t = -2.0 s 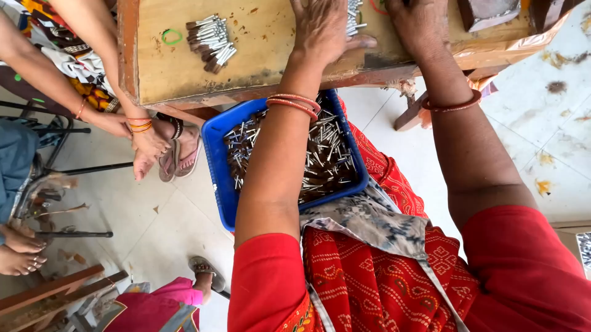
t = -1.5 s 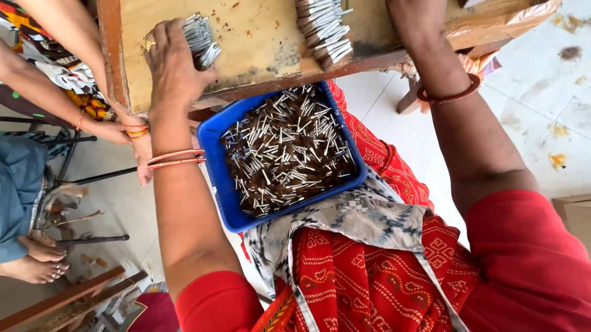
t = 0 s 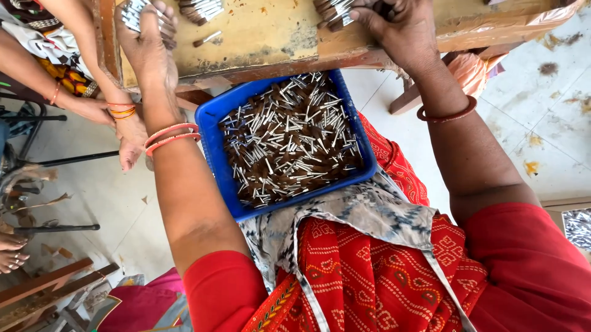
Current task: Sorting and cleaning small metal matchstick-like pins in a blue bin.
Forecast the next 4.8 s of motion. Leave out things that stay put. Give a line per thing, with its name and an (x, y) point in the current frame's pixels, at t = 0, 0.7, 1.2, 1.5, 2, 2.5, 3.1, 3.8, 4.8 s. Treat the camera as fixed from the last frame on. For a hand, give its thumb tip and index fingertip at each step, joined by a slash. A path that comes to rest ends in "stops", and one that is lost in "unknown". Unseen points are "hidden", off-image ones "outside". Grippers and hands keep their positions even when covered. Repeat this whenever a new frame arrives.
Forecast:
left hand: (157, 8)/outside (289, 113)/(283, 80) (285, 111)/(281, 92) (253, 99)/(265, 88) (232, 121)/(235, 95) (233, 118)/(245, 91) (240, 119)/(245, 92) (234, 123)/(242, 96) (238, 125)/(247, 97)
right hand: (357, 19)/(359, 14) (278, 143)/(244, 102) (277, 149)/(242, 113) (250, 91)/(243, 95) (233, 105)/(220, 92) (235, 120)/(219, 101) (241, 110)/(230, 90) (234, 122)/(234, 97) (239, 110)/(234, 86)

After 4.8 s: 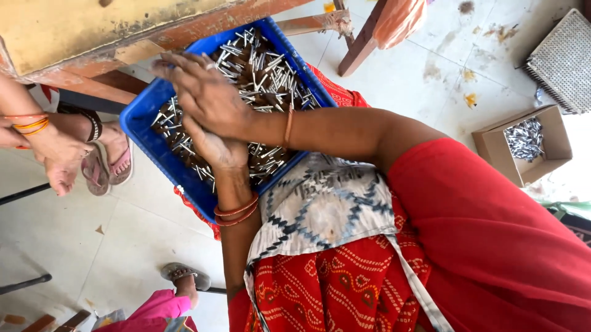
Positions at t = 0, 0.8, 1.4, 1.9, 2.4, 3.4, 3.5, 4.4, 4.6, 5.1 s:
left hand: (180, 110)/(183, 76) (184, 106)/(186, 74) (183, 110)/(186, 78) (186, 104)/(196, 76) (178, 115)/(176, 80) (179, 109)/(184, 75) (183, 105)/(193, 73) (184, 106)/(191, 76) (189, 108)/(188, 77) (180, 111)/(179, 76)
right hand: (174, 91)/(161, 64) (185, 90)/(163, 64) (188, 102)/(167, 81) (191, 108)/(165, 84) (172, 115)/(157, 81) (181, 94)/(155, 60) (182, 96)/(158, 61) (189, 114)/(165, 87) (191, 108)/(169, 82) (191, 103)/(171, 74)

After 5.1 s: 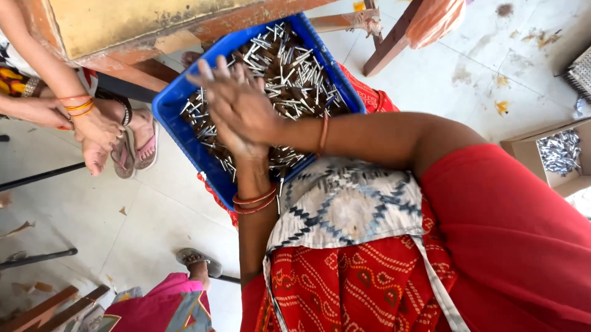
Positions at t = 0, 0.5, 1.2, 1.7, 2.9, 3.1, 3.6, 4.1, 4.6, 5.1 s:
bunch of small white-stemmed brush pins: hidden hidden hidden hidden (231, 95) (224, 104) (222, 103) (214, 102) (215, 105) (228, 106)
left hand: (200, 112)/(201, 78) (194, 109)/(205, 72) (201, 105)/(214, 76) (195, 105)/(198, 72) (171, 101)/(223, 74) (165, 106)/(218, 81) (175, 103)/(223, 82) (224, 96)/(220, 86) (225, 97)/(220, 88) (202, 100)/(226, 80)
right hand: (212, 104)/(195, 75) (200, 116)/(180, 93) (206, 120)/(186, 93) (207, 121)/(189, 92) (252, 18)/(204, 41) (221, 87)/(203, 55) (237, 27)/(198, 58) (231, 68)/(192, 62) (231, 100)/(193, 67) (220, 71)/(216, 76)

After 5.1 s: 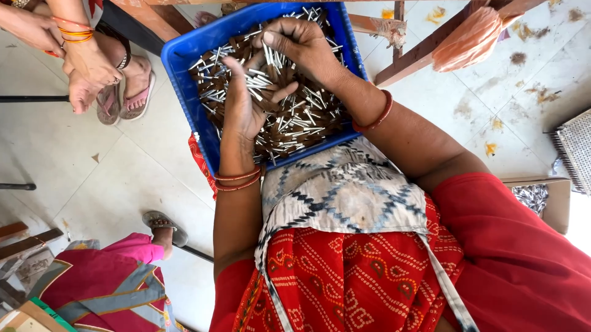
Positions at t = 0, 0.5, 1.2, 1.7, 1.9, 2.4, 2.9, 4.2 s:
bunch of small white-stemmed brush pins: (264, 76) (255, 52) (251, 57) (259, 72) (258, 72) hidden hidden hidden
left hand: (244, 62)/(268, 49) (188, 67)/(251, 30) (184, 73)/(251, 32) (267, 66)/(265, 45) (267, 67)/(265, 47) (253, 69)/(252, 63) outside outside
right hand: (267, 38)/(260, 42) (261, 82)/(262, 65) (267, 54)/(259, 59) (269, 64)/(258, 54) (269, 63)/(257, 54) (273, 65)/(266, 52) (281, 57)/(270, 48) (284, 64)/(272, 54)

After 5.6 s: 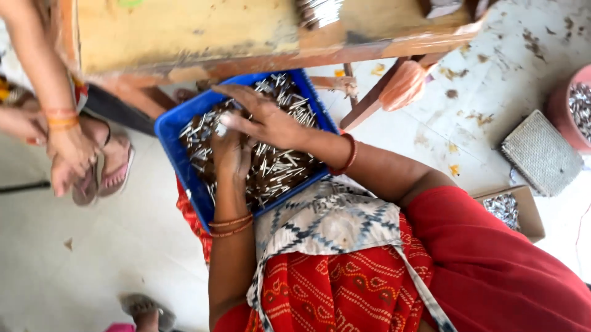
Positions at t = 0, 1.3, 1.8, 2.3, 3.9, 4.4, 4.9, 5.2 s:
bunch of small white-stemmed brush pins: (224, 127) (245, 124) (257, 120) (247, 112) (252, 123) (251, 121) (243, 117) (244, 115)
left hand: (243, 118)/(245, 111) (242, 110)/(253, 114) (231, 102)/(262, 109) (261, 114)/(269, 107) (261, 118)/(265, 117) (260, 117)/(263, 115) (249, 113)/(250, 109) (253, 111)/(263, 104)

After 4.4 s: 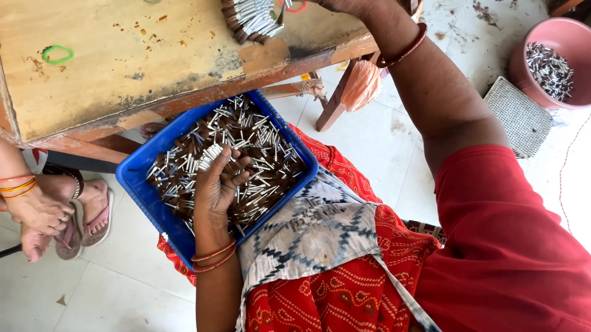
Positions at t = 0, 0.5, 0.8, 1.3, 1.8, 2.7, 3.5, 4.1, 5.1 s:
bunch of small white-stemmed brush pins: (215, 160) (206, 158) (206, 156) (208, 151) (205, 166) hidden hidden hidden hidden
left hand: (225, 152)/(229, 148) (213, 151)/(214, 146) (215, 150)/(225, 139) (208, 154)/(230, 144) (234, 158)/(226, 141) (182, 157)/(192, 128) (189, 156)/(191, 128) (178, 166)/(185, 133) (186, 155)/(196, 129)

